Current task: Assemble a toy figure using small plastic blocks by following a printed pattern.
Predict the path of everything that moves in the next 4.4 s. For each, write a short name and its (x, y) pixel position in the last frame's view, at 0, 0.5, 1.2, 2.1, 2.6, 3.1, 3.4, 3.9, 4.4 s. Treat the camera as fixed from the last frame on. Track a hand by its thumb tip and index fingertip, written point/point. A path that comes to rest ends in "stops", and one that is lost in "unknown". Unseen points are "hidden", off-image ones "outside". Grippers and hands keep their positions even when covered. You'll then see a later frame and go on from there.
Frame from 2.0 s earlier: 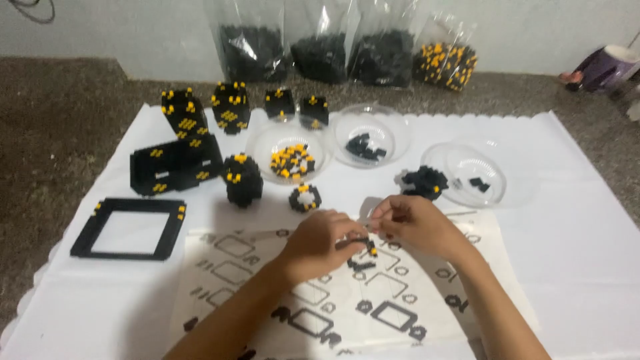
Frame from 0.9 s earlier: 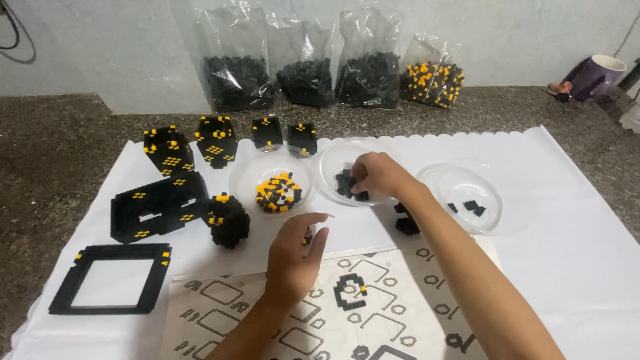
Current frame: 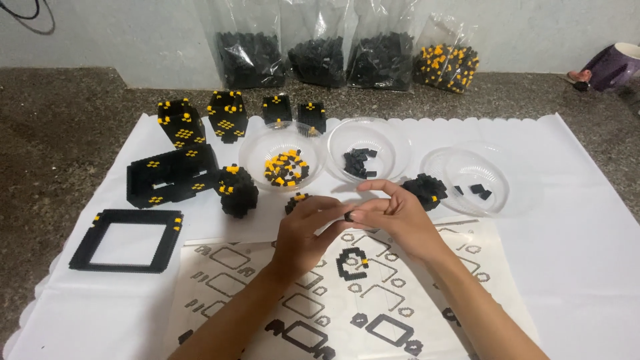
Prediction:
black block ring with yellow accent: (352, 264) (352, 264) (352, 264) (352, 264) (369, 263) (367, 259) (359, 251) (358, 247) (357, 237)
small black block: (348, 216) (329, 202) (327, 199) (336, 208) (342, 216) (341, 215) (341, 217) (355, 231) hidden
left hand: (348, 226)/(349, 207) (334, 211)/(337, 194) (328, 200)/(333, 190) (335, 210)/(343, 201) (341, 221)/(347, 212) (341, 221)/(346, 212) (344, 222)/(346, 212) (358, 238)/(360, 225) (350, 224)/(354, 216)
right hand: (356, 216)/(356, 189) (380, 153)/(378, 127) (364, 251)/(360, 241) (369, 251)/(364, 227) (367, 249)/(363, 229) (369, 247)/(365, 229) (367, 240)/(368, 211) (370, 237)/(368, 205) (366, 234)/(366, 205)

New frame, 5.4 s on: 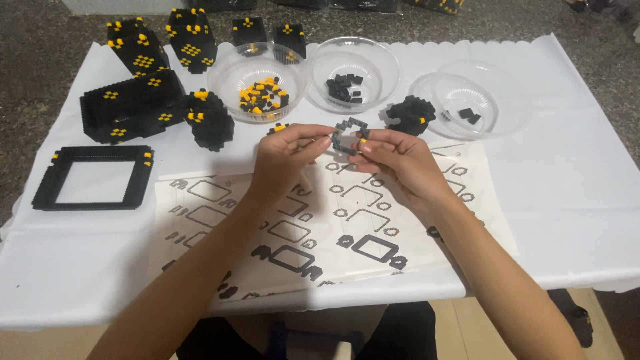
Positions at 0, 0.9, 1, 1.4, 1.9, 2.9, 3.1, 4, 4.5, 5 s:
black block ring with yellow accent: (350, 137) (345, 143) (345, 142) (346, 144) (344, 145) (346, 140) (351, 133) (379, 120) (374, 122) (369, 127)
left hand: (330, 143)/(331, 134) (335, 146)/(336, 139) (334, 147)/(335, 140) (333, 147)/(333, 141) (331, 146)/(333, 141) (322, 137)/(318, 131) (323, 135)/(320, 131) (327, 137)/(323, 132) (331, 138)/(324, 131) (332, 139)/(327, 135)
right hand: (363, 147)/(357, 138) (363, 145)/(350, 142) (363, 144)/(351, 142) (364, 147)/(351, 143) (364, 147)/(350, 145) (368, 143)/(353, 140) (374, 137)/(360, 134) (403, 118)/(386, 117) (399, 121)/(382, 123) (390, 127)/(374, 130)

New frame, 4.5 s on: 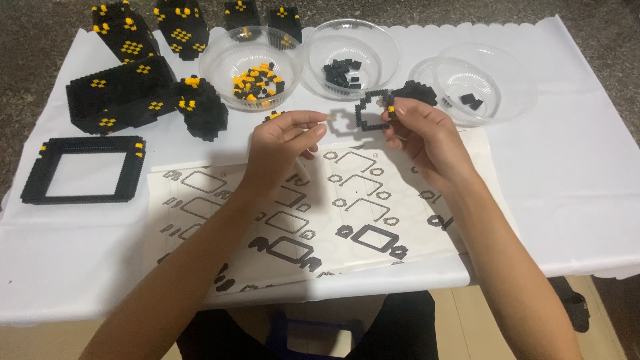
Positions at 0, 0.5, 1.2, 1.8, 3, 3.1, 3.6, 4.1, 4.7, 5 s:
black block ring with yellow accent: (374, 110) (368, 115) (366, 112) (365, 113) (364, 114) (364, 114) (383, 98) (395, 90) (397, 93) (377, 105)
small black block: hidden hidden hidden (320, 124) (324, 127) (322, 128) (318, 124) (280, 97) (270, 86) (303, 107)
left hand: (329, 127)/(322, 120) (330, 128)/(325, 124) (325, 125)/(329, 122) (324, 132)/(327, 116) (328, 136)/(327, 122) (328, 136)/(327, 121) (324, 132)/(324, 119) (284, 104)/(283, 89) (269, 93)/(267, 79) (308, 115)/(307, 104)
right hand: (400, 108)/(382, 110) (391, 115)/(374, 119) (388, 118)/(371, 115) (388, 117)/(370, 116) (386, 120)/(369, 117) (386, 120)/(370, 117) (405, 104)/(387, 100) (421, 96)/(399, 89) (421, 98)/(398, 87) (403, 108)/(381, 104)

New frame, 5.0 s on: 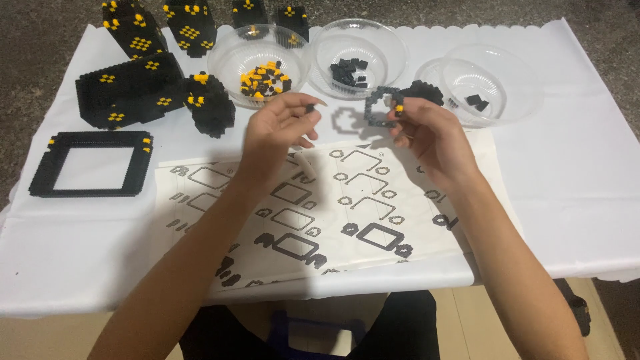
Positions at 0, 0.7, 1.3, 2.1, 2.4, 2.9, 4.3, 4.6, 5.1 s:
black block ring with yellow accent: (383, 106) (369, 115) (370, 121) (359, 133) (358, 133) (364, 127) (376, 114) (385, 106) (384, 104)
small black block: (310, 107) (324, 122) (351, 78) hidden hidden hidden hidden hidden hidden
small yellow block: hidden hidden hidden hidden hidden hidden hidden (356, 112) (371, 114)
left hand: (316, 114)/(314, 104) (332, 128)/(333, 117) (343, 84)/(345, 73) (283, 61)/(291, 64) (271, 71)/(294, 76) (290, 71)/(294, 65) (357, 99)/(369, 100) (363, 110)/(372, 104) (377, 115)/(376, 105)
right hand: (409, 110)/(387, 105) (396, 118)/(376, 118) (395, 116)/(378, 119) (385, 124)/(365, 128) (381, 127)/(369, 131) (388, 125)/(376, 124) (388, 129)/(380, 105) (384, 123)/(377, 114) (382, 122)/(374, 116)

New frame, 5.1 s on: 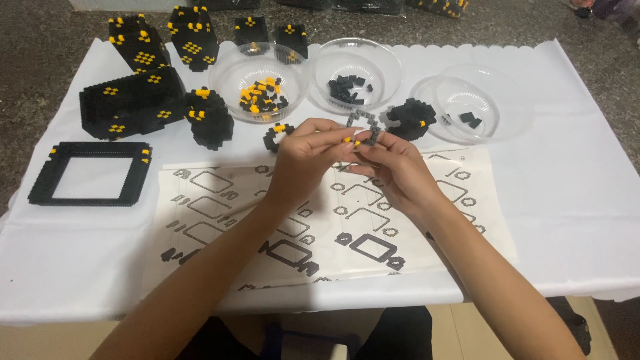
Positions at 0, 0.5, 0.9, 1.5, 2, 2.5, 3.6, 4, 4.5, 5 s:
left hand: (352, 142)/(353, 131) (349, 141)/(348, 127) (348, 139)/(340, 124) (355, 147)/(346, 127) (350, 146)/(340, 122) (352, 147)/(356, 138) (351, 152)/(356, 142) (349, 159)/(355, 146) (353, 149)/(357, 107) (346, 143)/(354, 137)

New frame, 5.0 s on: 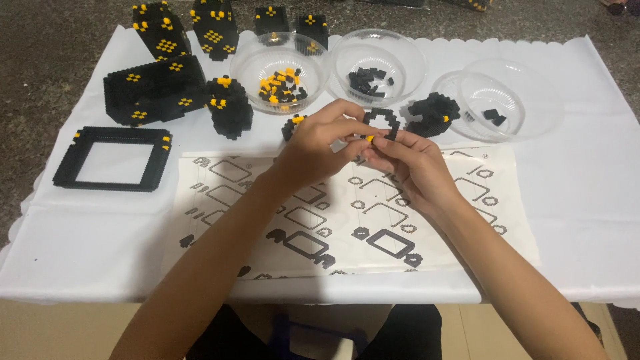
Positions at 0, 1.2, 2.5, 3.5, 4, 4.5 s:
left hand: (365, 140)/(373, 134) (374, 129)/(381, 122) (373, 133)/(373, 131) (375, 145)/(370, 143) (377, 144)/(377, 123) (369, 137)/(361, 109)

